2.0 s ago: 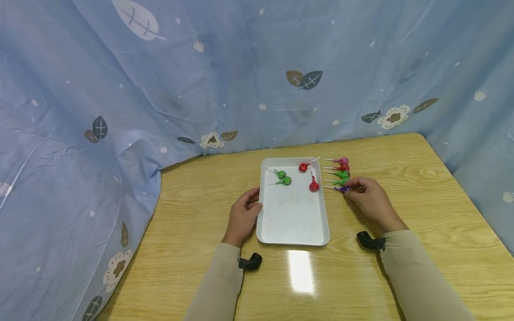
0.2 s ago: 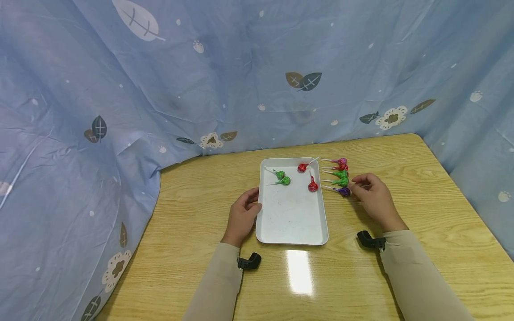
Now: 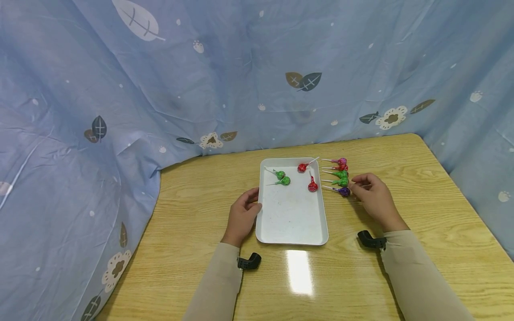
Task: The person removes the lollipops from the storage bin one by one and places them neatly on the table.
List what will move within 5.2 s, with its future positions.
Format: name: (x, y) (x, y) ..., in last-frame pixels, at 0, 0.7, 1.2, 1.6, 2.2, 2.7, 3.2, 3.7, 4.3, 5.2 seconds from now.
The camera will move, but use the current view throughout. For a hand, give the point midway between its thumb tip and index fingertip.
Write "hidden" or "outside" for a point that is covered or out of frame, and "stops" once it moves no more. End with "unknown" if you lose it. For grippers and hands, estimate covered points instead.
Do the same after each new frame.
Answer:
right hand: (353, 182) (353, 179) (342, 181) (328, 183) (313, 180) (297, 176) (286, 172) (281, 176) (280, 186) (285, 184)

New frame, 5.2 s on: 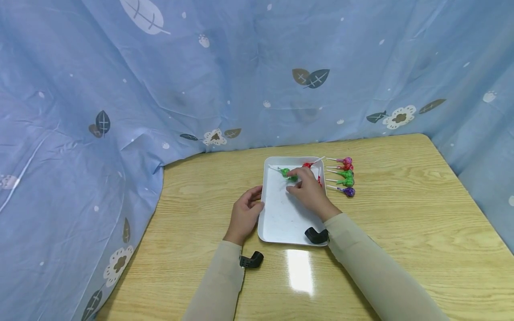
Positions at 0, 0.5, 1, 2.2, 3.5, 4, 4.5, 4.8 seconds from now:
green lollipop: (292, 180) (294, 186) (294, 184) (290, 180) (309, 180) (317, 182) (325, 184) (332, 186)
right hand: (289, 183) (292, 189) (293, 184) (290, 182) (308, 180) (318, 182) (325, 183) (332, 184)

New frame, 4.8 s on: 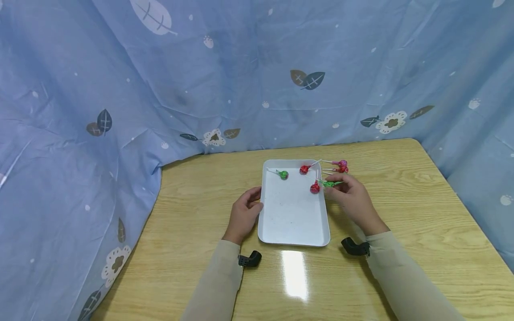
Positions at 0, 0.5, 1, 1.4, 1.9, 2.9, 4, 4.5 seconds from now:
green lollipop: (328, 185) (335, 187) (342, 190) (344, 193) (346, 195) stops
right hand: (328, 184) (338, 187) (346, 190) (346, 192) (348, 195) (346, 198) stops

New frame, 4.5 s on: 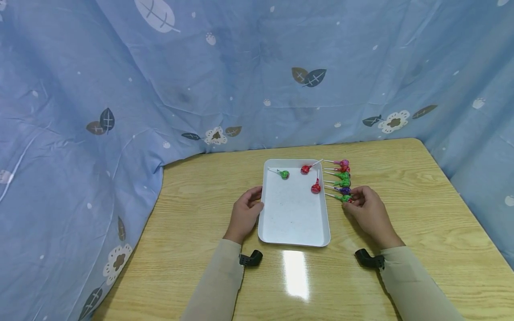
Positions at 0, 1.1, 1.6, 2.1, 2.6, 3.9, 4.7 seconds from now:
right hand: (350, 199) (353, 194) (353, 191) (344, 192) (331, 191) (307, 189) (299, 180)

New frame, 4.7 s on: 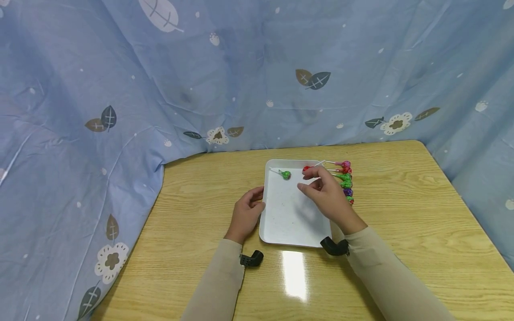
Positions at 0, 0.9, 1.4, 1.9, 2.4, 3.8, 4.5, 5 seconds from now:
green lollipop: (284, 174) (284, 174) (284, 174) (284, 174) (283, 175) (285, 175) (289, 171) (295, 173)
right hand: (302, 180) (294, 173) (288, 169) (286, 169) (284, 175) (285, 176) (289, 172) (296, 174)

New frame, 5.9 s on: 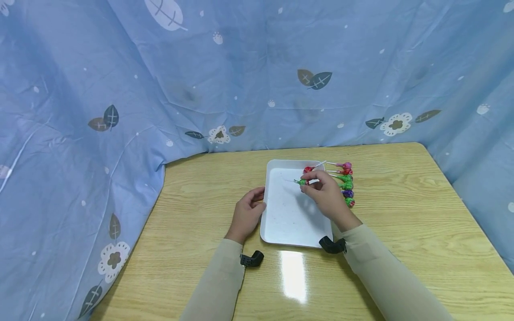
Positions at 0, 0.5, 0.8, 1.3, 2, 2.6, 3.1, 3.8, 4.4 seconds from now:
green lollipop: (301, 182) (304, 182) (306, 182) (314, 184) (323, 190) (332, 194) (336, 195) (341, 201) (346, 205)
right hand: (303, 183) (306, 184) (309, 184) (316, 185) (326, 190) (335, 194) (340, 196) (344, 202) (349, 206)

